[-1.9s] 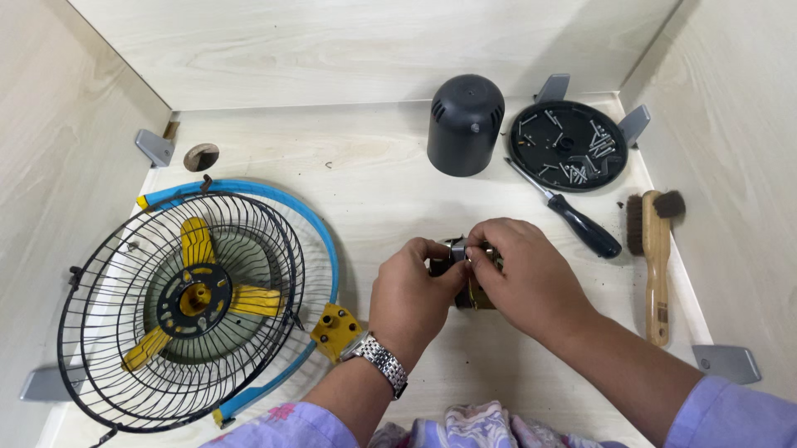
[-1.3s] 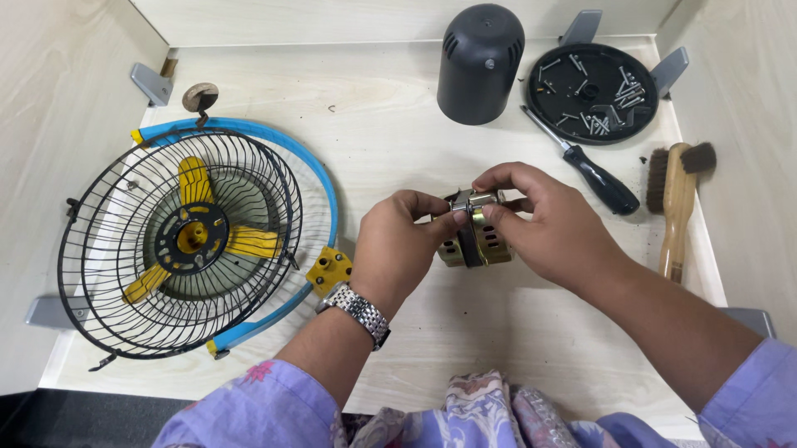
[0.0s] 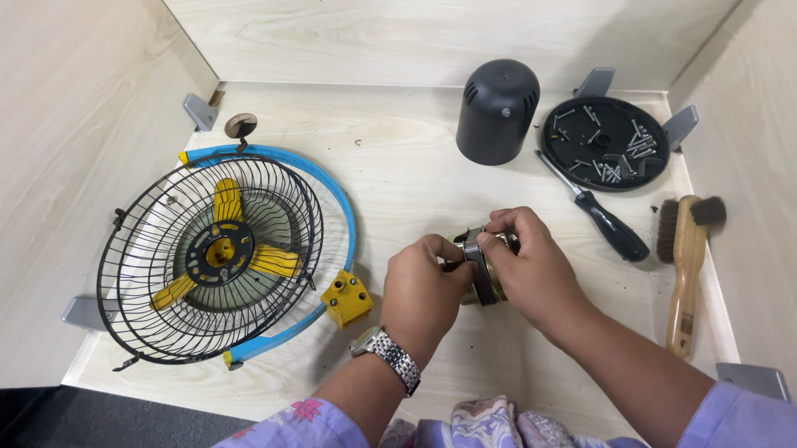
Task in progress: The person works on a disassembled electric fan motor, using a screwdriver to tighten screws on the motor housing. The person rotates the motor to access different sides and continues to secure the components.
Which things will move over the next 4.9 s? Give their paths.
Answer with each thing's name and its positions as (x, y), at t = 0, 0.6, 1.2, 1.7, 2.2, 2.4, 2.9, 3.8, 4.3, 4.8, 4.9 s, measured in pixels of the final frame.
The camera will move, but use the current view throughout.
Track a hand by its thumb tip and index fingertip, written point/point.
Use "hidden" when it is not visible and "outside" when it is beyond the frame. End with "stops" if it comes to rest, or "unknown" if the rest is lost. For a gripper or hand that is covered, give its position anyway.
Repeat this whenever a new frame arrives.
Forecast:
right hand: (482, 235)/(490, 231) (488, 240)/(493, 235) (489, 248)/(495, 237) (494, 254)/(498, 245) (494, 256)/(499, 248) (496, 247)/(496, 238) (493, 255)/(501, 254) (489, 247)/(478, 239) (490, 242)/(482, 240) (492, 253)/(490, 247) (492, 250)/(488, 247)

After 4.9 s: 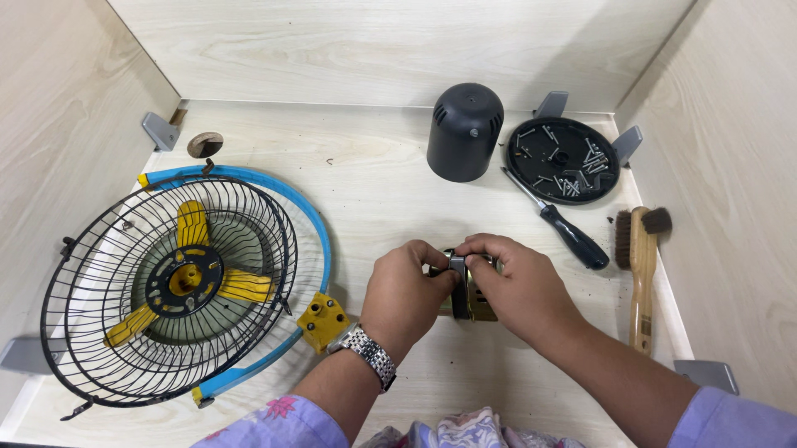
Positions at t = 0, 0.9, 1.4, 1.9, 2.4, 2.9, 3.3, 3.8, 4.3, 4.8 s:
right hand: (469, 260)/(464, 257) (471, 257)/(464, 252) (478, 271)/(480, 263) (476, 266)/(479, 262) (472, 267)/(476, 257) (477, 271)/(476, 259) (474, 272)/(476, 263) (479, 275)/(478, 268) (479, 264)/(486, 267) (480, 275)/(482, 265)

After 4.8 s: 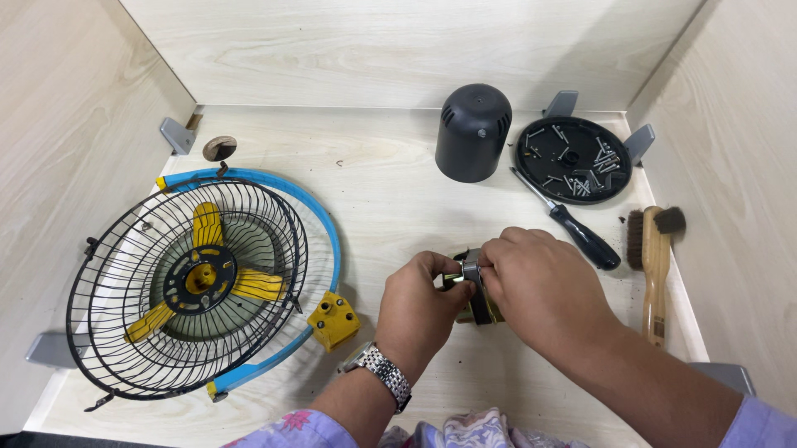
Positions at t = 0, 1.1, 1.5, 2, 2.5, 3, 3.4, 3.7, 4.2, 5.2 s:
brass-coloured metal fan motor: (476, 290) (482, 286) (480, 258) (474, 251) (473, 262) (459, 267) (436, 239) (433, 200) (452, 207) (441, 240)
left hand: (471, 286)/(452, 274) (464, 256)/(448, 267) (474, 252)/(466, 242) (469, 260)/(452, 228) (479, 241)/(453, 229) (444, 234)/(430, 243) (405, 209)/(405, 223) (386, 180)/(402, 196) (410, 185)/(415, 201) (428, 217)/(413, 228)
right hand: (486, 278)/(488, 268) (498, 239)/(502, 259) (511, 240)/(505, 231) (500, 254)/(498, 226) (483, 273)/(484, 232) (472, 291)/(480, 228) (476, 278)/(475, 220) (476, 240)/(470, 205) (464, 236)/(486, 220) (585, 182)/(571, 175)

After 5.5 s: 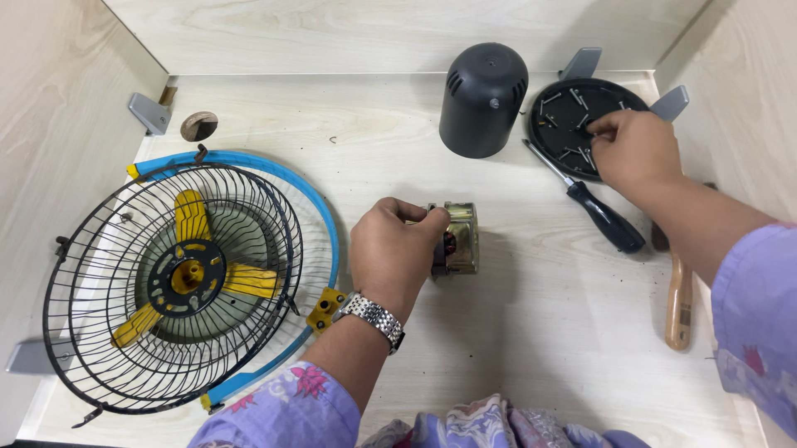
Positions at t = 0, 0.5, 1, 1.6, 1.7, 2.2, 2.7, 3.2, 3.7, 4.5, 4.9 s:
brass-coloured metal fan motor: (453, 238) (452, 246) (450, 246) (450, 250) (449, 249) (453, 249) (447, 245) (458, 268) (456, 273) (445, 278) (447, 268)
left hand: (441, 214)/(424, 226) (444, 220)/(424, 233) (441, 220)/(425, 232) (435, 228)/(429, 232) (435, 228)/(427, 230) (454, 229)/(423, 222) (456, 221)/(411, 213) (464, 244)/(437, 218) (471, 272)/(448, 204) (456, 281)/(462, 217) (468, 267)/(419, 226)
right hand: (598, 140)/(593, 128) (466, 216)/(461, 204) (476, 219)/(474, 217) (470, 220)/(462, 220) (470, 219)/(464, 212) (480, 223)/(457, 199) (495, 235)/(473, 209) (506, 233)/(486, 207) (479, 254)/(456, 238) (490, 255)/(467, 252) (488, 251)/(471, 245)

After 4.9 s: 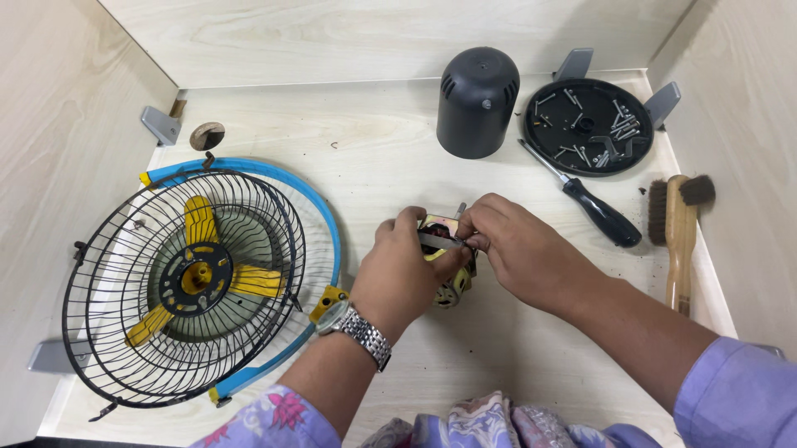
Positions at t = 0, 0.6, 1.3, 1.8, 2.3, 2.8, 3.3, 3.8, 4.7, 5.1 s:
brass-coloured metal fan motor: (443, 258) (431, 235) (419, 231) (414, 229) (420, 206) (420, 197) stops
left hand: (464, 256)/(416, 218) (446, 259)/(412, 258) (443, 257)/(416, 257) (428, 257)/(408, 256) (430, 226)/(410, 233) (434, 217)/(415, 225) stops
right hand: (483, 240)/(466, 235) (467, 241)/(461, 238) (453, 249)/(451, 244) (446, 252)/(441, 245) (492, 217)/(486, 206) (584, 147)/(587, 144) (604, 158)/(608, 153) (592, 146)/(601, 146) (454, 210)/(451, 215) (445, 211)/(451, 220)

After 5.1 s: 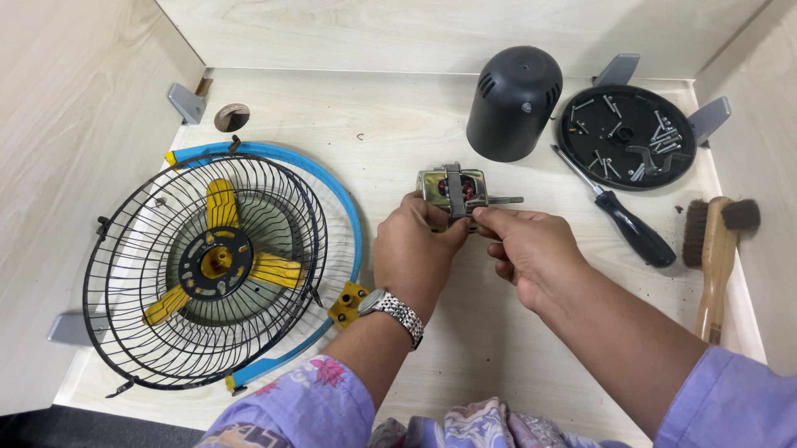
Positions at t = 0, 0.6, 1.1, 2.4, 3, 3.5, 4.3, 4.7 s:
right hand: (476, 213)/(481, 223) (478, 219)/(475, 221) (476, 218)/(501, 218) (476, 213)/(490, 208) (480, 211)/(489, 207) (486, 201)/(488, 209) (479, 217)/(487, 209) (486, 205)/(489, 205)

